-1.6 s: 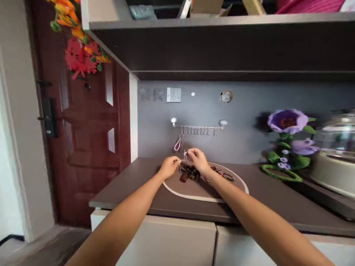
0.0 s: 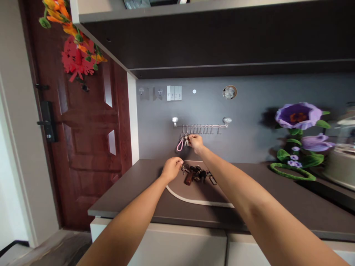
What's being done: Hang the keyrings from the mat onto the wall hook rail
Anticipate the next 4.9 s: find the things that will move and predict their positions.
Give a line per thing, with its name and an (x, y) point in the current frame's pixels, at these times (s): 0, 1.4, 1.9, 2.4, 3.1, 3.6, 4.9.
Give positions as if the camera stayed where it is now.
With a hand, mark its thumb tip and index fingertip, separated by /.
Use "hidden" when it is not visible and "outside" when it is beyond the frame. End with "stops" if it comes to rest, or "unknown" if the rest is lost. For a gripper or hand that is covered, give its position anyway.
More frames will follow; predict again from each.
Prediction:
keyring with long bronze fob: hidden (185, 168) (184, 169) (184, 167) (186, 162) (188, 163) (193, 146)
left hand: (182, 162)/(183, 165) (185, 164)/(184, 166) (183, 163)/(184, 165) (183, 160)/(184, 160) (184, 154)/(185, 153) (186, 153)/(187, 153) (188, 154)/(188, 156)
right hand: (189, 137)/(189, 137) (192, 165)/(189, 162) (191, 165)/(189, 163) (191, 164)/(188, 163) (190, 157)/(187, 157) (190, 156)/(189, 157) (196, 136)/(196, 137)

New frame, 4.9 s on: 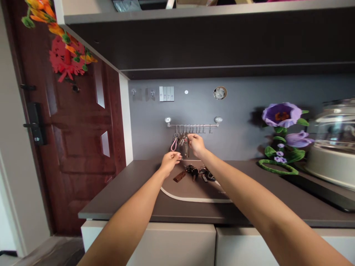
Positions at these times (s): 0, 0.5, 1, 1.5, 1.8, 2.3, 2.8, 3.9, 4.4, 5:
small ring with silver key: hidden hidden hidden hidden hidden hidden hidden (182, 165) (183, 161) (186, 158)
left hand: (180, 153)/(181, 155) (180, 153)/(181, 154) (180, 153)/(180, 154) (179, 153)/(180, 154) (179, 154)/(180, 155) (178, 156)/(179, 156) (183, 157)/(183, 156) (185, 165)/(183, 167) (183, 157)/(182, 158) (184, 153)/(184, 153)
right hand: (188, 135)/(188, 136) (185, 133)/(185, 132) (184, 135)/(184, 134) (185, 137)/(185, 137) (186, 138)/(185, 138) (186, 141)/(186, 137) (192, 148)/(191, 145) (193, 157)/(193, 156) (194, 156)/(193, 155) (190, 156)/(190, 155)

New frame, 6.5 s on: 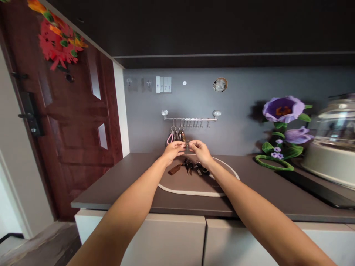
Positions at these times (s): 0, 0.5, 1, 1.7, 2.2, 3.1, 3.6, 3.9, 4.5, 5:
small ring with silver key: (187, 146) (190, 135) (185, 131) (183, 133) (182, 135) (179, 134) stops
keyring with black-headed key: hidden hidden hidden hidden hidden (186, 162) (187, 160) (186, 158) (185, 149) (185, 146)
right hand: (189, 143)/(189, 144) (191, 131)/(192, 132) (187, 127)/(188, 126) (187, 130)/(186, 129) (188, 133)/(188, 131) (184, 158)/(186, 160) (186, 158)/(185, 158) (187, 154)/(186, 154) (190, 146)/(188, 146) (191, 143)/(190, 142)

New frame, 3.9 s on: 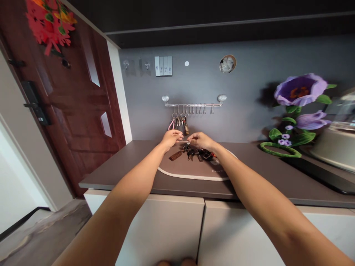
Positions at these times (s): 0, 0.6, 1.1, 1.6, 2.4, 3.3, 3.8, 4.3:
keyring with black-headed key: (188, 145) (188, 136) (187, 133) (185, 136) (186, 131) (191, 115) (192, 120) (190, 119)
right hand: (189, 141)/(188, 141) (192, 133)/(190, 133) (193, 130)/(192, 128) (188, 136)/(187, 135) (188, 129)/(189, 132) (193, 112)/(193, 112) (195, 117)/(193, 116) (190, 130)/(189, 130)

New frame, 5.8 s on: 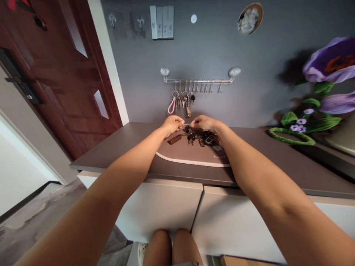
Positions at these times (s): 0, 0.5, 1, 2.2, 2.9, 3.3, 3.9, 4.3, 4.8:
keyring with black-headed key: (187, 129) (185, 124) (185, 118) (199, 98) stops
left hand: (185, 123)/(185, 123) (186, 121)/(187, 119) (184, 115)/(185, 115) (185, 115)/(187, 116) (186, 116)/(188, 118) (186, 117)/(187, 119) (189, 122)/(190, 123) (191, 134)/(188, 134) (188, 131)/(187, 132)
right hand: (190, 128)/(191, 127) (187, 122)/(188, 122) (186, 114)/(186, 115) (202, 93)/(201, 93) (201, 94)/(201, 93) (201, 97)/(201, 96) (201, 100)/(200, 98) (198, 113)/(196, 112) (194, 119)/(193, 117)

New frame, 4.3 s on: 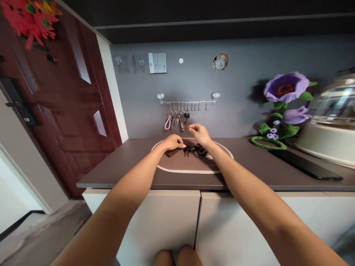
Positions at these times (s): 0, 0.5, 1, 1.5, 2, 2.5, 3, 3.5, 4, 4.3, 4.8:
black keys with brown leather tag: (178, 151) (179, 149) (179, 145) (180, 138) (180, 138) (178, 138) (183, 138) (188, 135) (194, 126) (194, 119) (192, 119)
left hand: (185, 146)/(183, 147) (183, 144)/(182, 145) (183, 137)/(181, 138) (179, 128)/(178, 128) (180, 128)/(178, 129) (178, 127)/(178, 127) (183, 132)/(183, 133) (186, 132)/(186, 132) (185, 135)/(187, 139) stops
right hand: (189, 129)/(188, 128) (187, 133)/(186, 131) (187, 133)/(185, 132) (184, 131)/(183, 131) (181, 134)/(180, 134) (184, 131)/(184, 132) (189, 126)/(188, 128) (192, 124)/(192, 126) (197, 116)/(197, 118) (198, 109)/(197, 109) (196, 110)/(196, 110)

